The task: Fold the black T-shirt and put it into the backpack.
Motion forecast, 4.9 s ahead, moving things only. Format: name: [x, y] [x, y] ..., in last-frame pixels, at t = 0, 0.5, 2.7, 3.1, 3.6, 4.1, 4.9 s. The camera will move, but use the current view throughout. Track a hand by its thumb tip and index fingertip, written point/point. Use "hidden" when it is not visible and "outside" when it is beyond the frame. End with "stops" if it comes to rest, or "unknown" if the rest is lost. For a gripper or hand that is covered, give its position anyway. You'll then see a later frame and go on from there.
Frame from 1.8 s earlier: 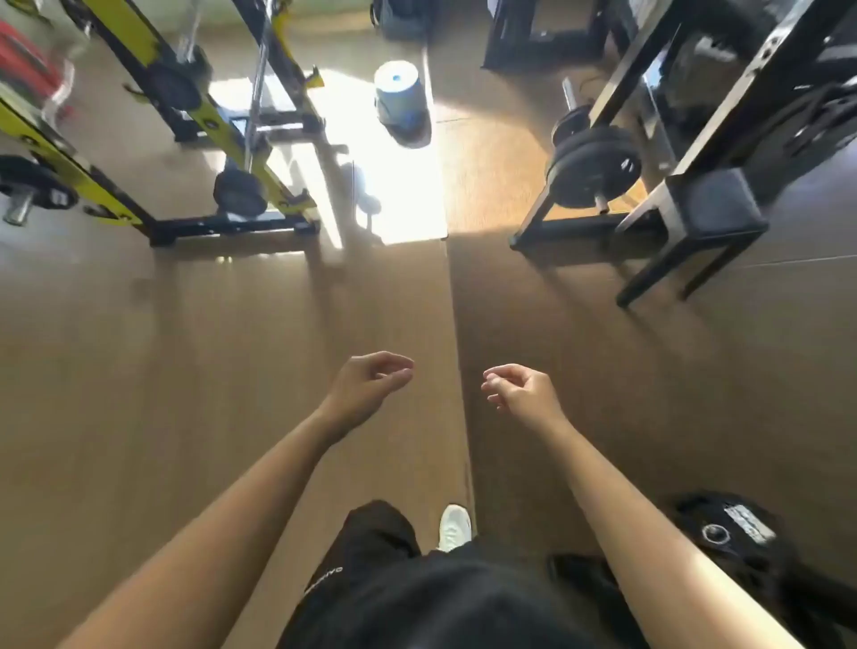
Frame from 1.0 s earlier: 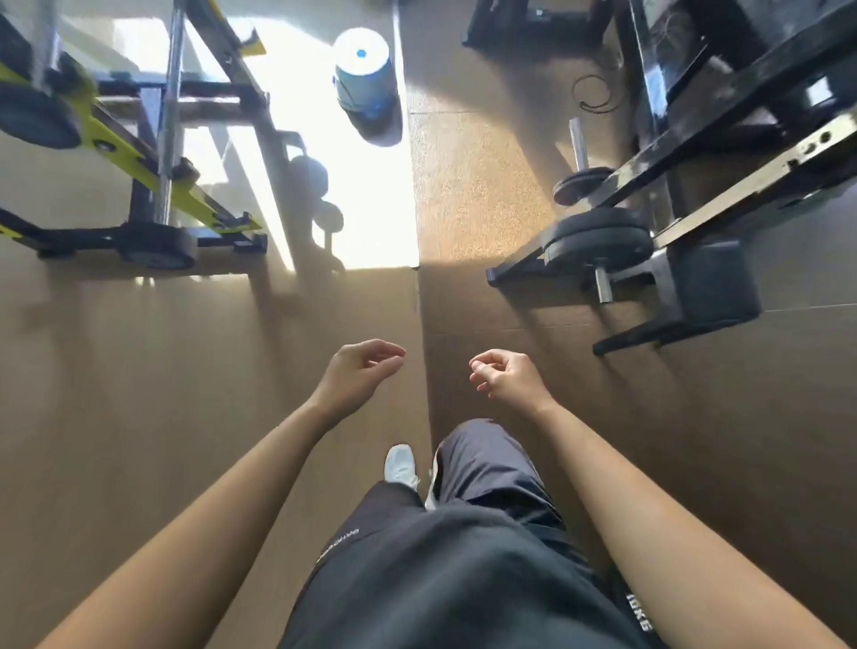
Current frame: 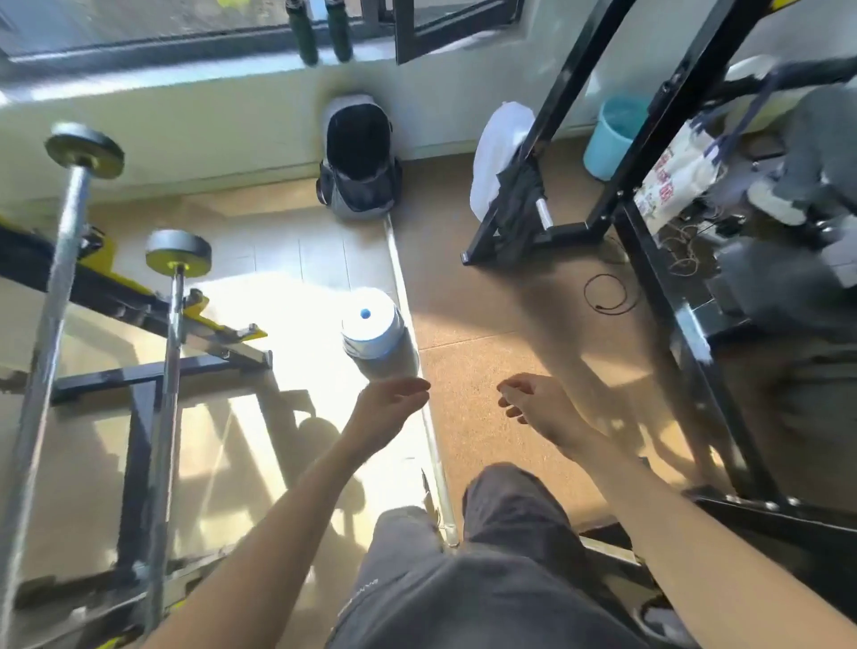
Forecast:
black T-shirt with blue eagle print: [517, 207] [517, 207] [483, 81] [429, 54] [404, 42] [320, 7] [359, 35]
left hand: [426, 396]/[432, 387] [438, 152]/[440, 157] outside outside [411, 9]/[411, 9] outside [336, 44]/[336, 60]
right hand: [506, 389]/[500, 393] [491, 205]/[487, 214] [507, 107]/[516, 92] [482, 66]/[485, 71] [404, 0]/outside [350, 55]/[364, 63] outside

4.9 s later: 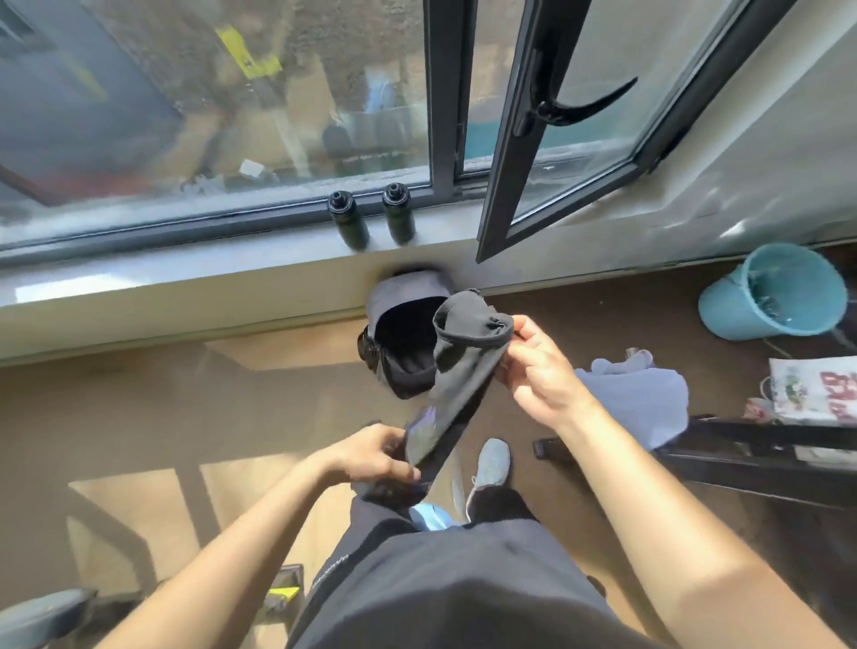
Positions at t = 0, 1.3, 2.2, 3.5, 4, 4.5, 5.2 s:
black T-shirt with blue eagle print: [449, 395] [385, 340] [375, 303] [457, 284] [412, 309] [419, 270] [484, 283]
left hand: [418, 478]/[413, 467] [360, 262]/[397, 246] [280, 201]/[293, 166] [335, 310]/[313, 308] [281, 302]/[295, 309] [381, 326]/[368, 279] [415, 294]/[452, 237]
right hand: [492, 343]/[493, 326] [450, 366]/[441, 337] [425, 304]/[433, 311] [507, 178]/[515, 189] [500, 214]/[494, 211] [446, 180]/[421, 170] [504, 192]/[491, 181]

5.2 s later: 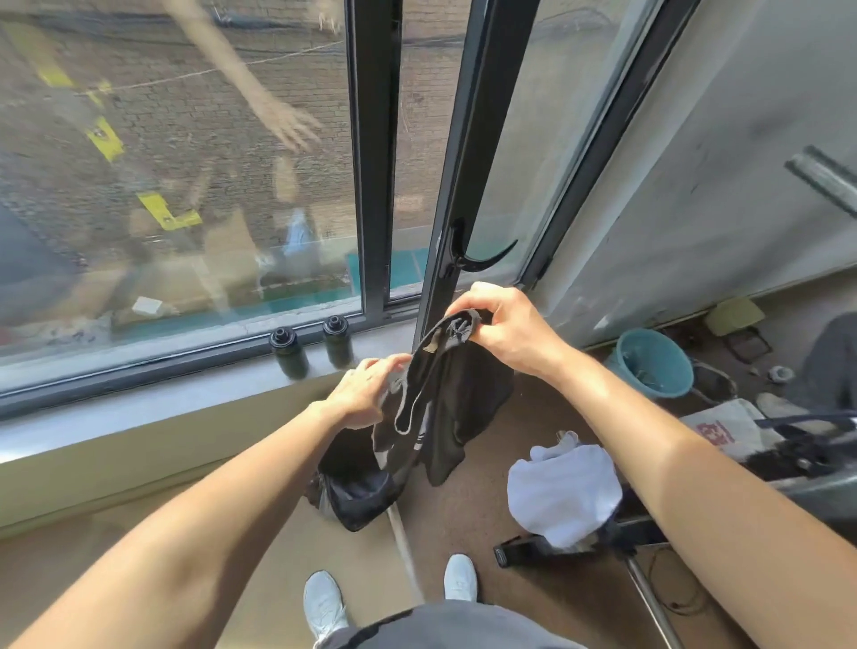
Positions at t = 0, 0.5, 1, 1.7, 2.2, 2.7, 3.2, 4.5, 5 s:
black T-shirt with blue eagle print: [445, 395] [465, 413] [409, 448] [366, 488] [362, 466] stops
left hand: [378, 413]/[405, 358] [390, 405]/[378, 405] [324, 437]/[314, 445] [289, 426]/[279, 435] [297, 412]/[296, 422] [309, 434]/[308, 432] [310, 427]/[315, 435] [297, 424]/[296, 418] [322, 417]/[321, 419]
right hand: [457, 326]/[447, 319] [497, 342]/[485, 333] [470, 408]/[483, 425] [441, 419]/[427, 412] [412, 394]/[405, 388] [416, 390]/[410, 388] [418, 390]/[415, 388] [396, 401]/[394, 388] [383, 399]/[384, 401]

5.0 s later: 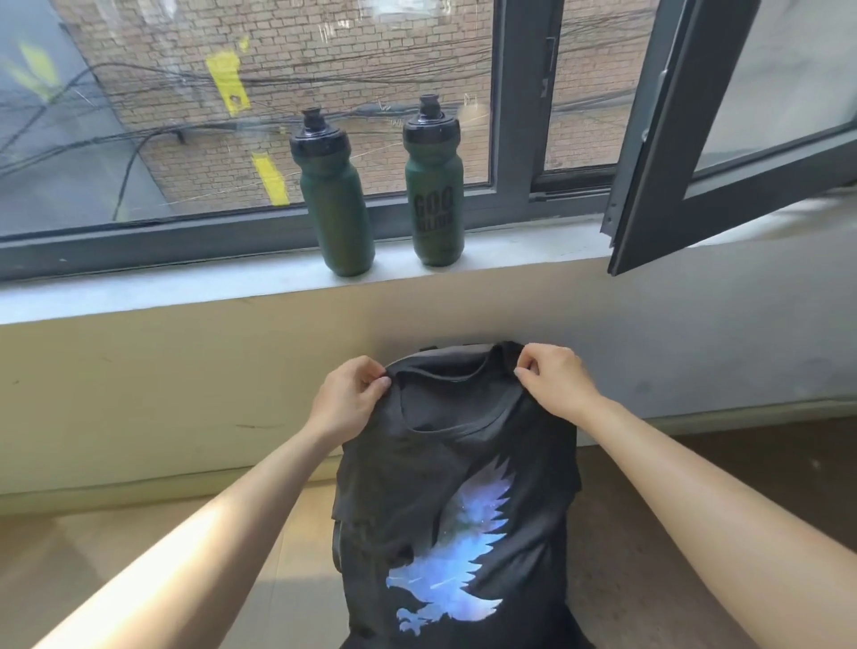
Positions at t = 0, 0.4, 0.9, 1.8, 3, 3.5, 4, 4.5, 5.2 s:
black T-shirt with blue eagle print: [458, 508] [453, 486] [453, 503] [422, 494] [439, 488] [429, 497] [436, 499] [441, 504] [466, 492]
left hand: [385, 378]/[383, 380] [352, 307]/[354, 313] [326, 382]/[338, 365] [329, 414]/[336, 431] [341, 445]/[337, 457] [380, 461]/[365, 466] [370, 447]/[373, 433] [350, 361]/[363, 363] [545, 447]/[571, 420]
right hand: [518, 366]/[520, 373] [523, 337]/[524, 350] [500, 355]/[491, 340] [382, 430]/[358, 386] [406, 419]/[370, 384] [388, 369]/[383, 397] [416, 397]/[402, 401] [436, 405]/[419, 397] [582, 452]/[581, 466]

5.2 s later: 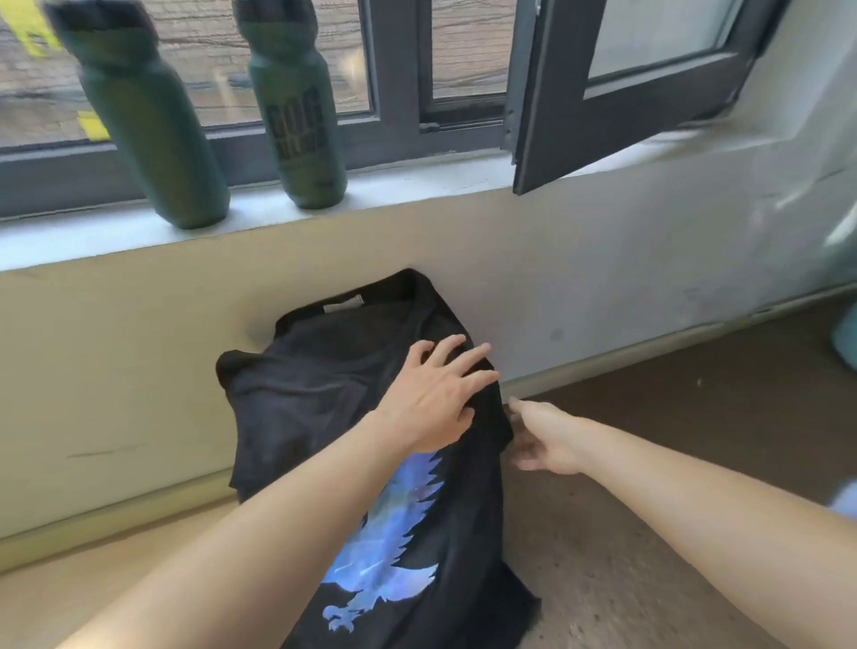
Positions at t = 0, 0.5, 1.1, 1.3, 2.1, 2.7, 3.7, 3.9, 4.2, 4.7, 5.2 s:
black T-shirt with blue eagle print: [388, 475] [385, 465] [396, 461] [395, 470] [383, 480] [376, 485] [372, 492] [371, 525] [383, 573] outside outside
left hand: [467, 407]/[491, 373] [400, 425]/[399, 414] [464, 373]/[481, 363] [471, 329]/[482, 346] [427, 354]/[433, 372] [356, 342]/[367, 326] [249, 367]/[257, 363] [224, 347]/[227, 340] [111, 273]/[92, 263] [88, 250]/[73, 267] [390, 223]/[343, 285]
right hand: [505, 406]/[506, 421] [478, 401]/[468, 412] [524, 355]/[522, 352] [482, 436]/[480, 433] [457, 338]/[457, 338] [497, 311]/[484, 297] [455, 321]/[451, 318] [476, 316]/[467, 309] [590, 220]/[583, 217] [724, 177]/[752, 241] [482, 172]/[548, 224]

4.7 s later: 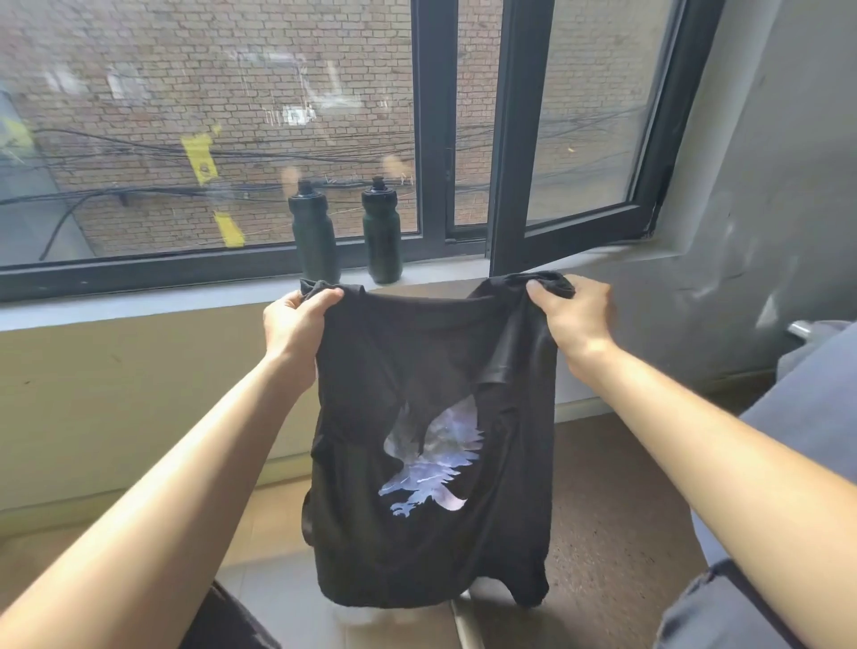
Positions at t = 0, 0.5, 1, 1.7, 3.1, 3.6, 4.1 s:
black T-shirt with blue eagle print: [435, 442] [448, 440] [450, 440] [481, 438] [479, 450] [454, 416] [482, 438]
left hand: [344, 292]/[339, 296] [425, 288]/[415, 300] [449, 293]/[462, 301] [425, 314]/[432, 311] [474, 341]/[489, 352] [449, 353]/[450, 350] [451, 381]/[426, 343]
right hand: [530, 281]/[539, 300] [447, 278]/[464, 291] [442, 312]/[446, 299] [484, 322]/[476, 317] [543, 309]/[503, 347] [490, 357]/[472, 354] [522, 339]/[516, 357]

